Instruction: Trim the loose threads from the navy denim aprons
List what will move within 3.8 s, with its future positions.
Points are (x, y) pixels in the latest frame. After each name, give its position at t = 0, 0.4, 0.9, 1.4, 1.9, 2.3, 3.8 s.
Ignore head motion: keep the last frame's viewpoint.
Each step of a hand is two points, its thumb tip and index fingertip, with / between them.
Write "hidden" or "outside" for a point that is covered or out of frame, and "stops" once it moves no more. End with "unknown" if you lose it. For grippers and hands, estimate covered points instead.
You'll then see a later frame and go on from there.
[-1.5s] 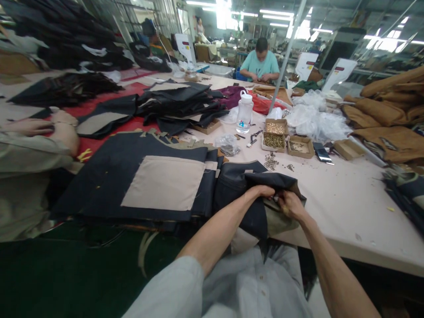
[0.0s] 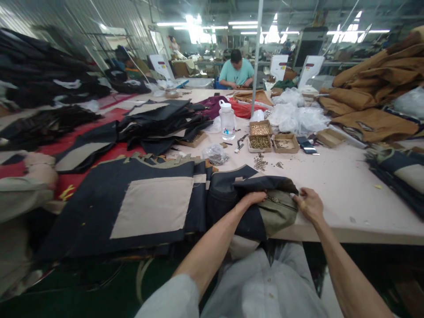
navy denim apron with beige pocket and olive lining: (248, 201) (252, 185) (262, 163) (283, 192) (288, 197) (292, 189) (294, 179)
right hand: (296, 195)/(301, 191) (303, 185)/(301, 183) (300, 177)/(293, 173) (298, 164)/(292, 155) (306, 170)/(299, 161) (327, 175)/(326, 180) unknown

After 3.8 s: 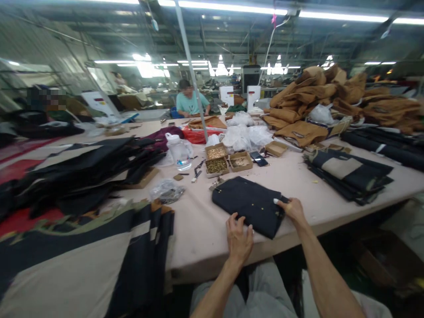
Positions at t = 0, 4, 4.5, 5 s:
navy denim apron with beige pocket and olive lining: (249, 203) (346, 166) stops
navy denim apron with beige pocket and olive lining: (63, 274) (218, 184) (228, 210) (220, 222)

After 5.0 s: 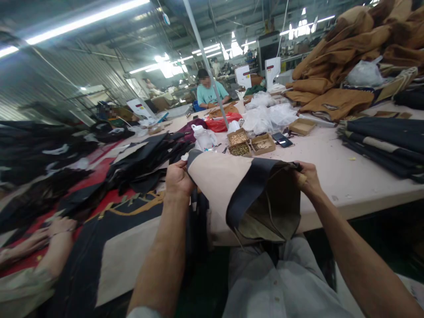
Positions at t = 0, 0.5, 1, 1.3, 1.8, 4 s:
navy denim apron with beige pocket and olive lining: (242, 193) (249, 202) (247, 200) (247, 204) (245, 205) (243, 210)
left hand: (186, 156)/(192, 150) (208, 209)/(211, 207) (283, 227)/(290, 210) (278, 212)/(276, 212) (272, 205)/(271, 200) (269, 203)/(266, 200)
right hand: (289, 169)/(287, 170) (270, 152)/(265, 149) (243, 160)/(236, 158) (255, 171)/(245, 166) (280, 203)/(274, 192) (284, 199)/(289, 195)

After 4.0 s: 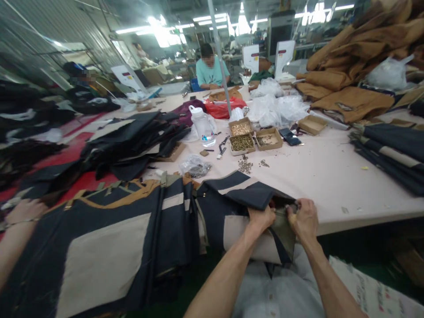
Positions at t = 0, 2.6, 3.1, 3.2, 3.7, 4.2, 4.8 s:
right hand: (291, 205)/(297, 201) (282, 209)/(279, 208) (282, 206)/(280, 204) (281, 206)/(280, 204) (280, 207)/(277, 206) (286, 182)/(284, 178) (247, 175)/(250, 176)

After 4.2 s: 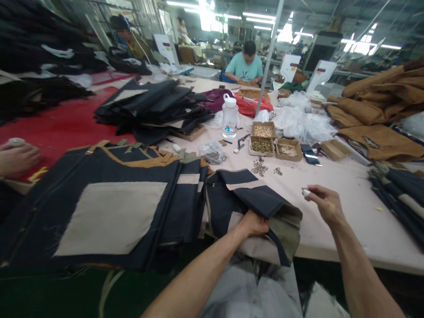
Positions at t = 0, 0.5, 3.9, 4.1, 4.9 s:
right hand: (303, 194)/(301, 191) (260, 176)/(262, 178) (266, 180)/(264, 177) (271, 179)/(267, 176) (266, 182)/(265, 181)

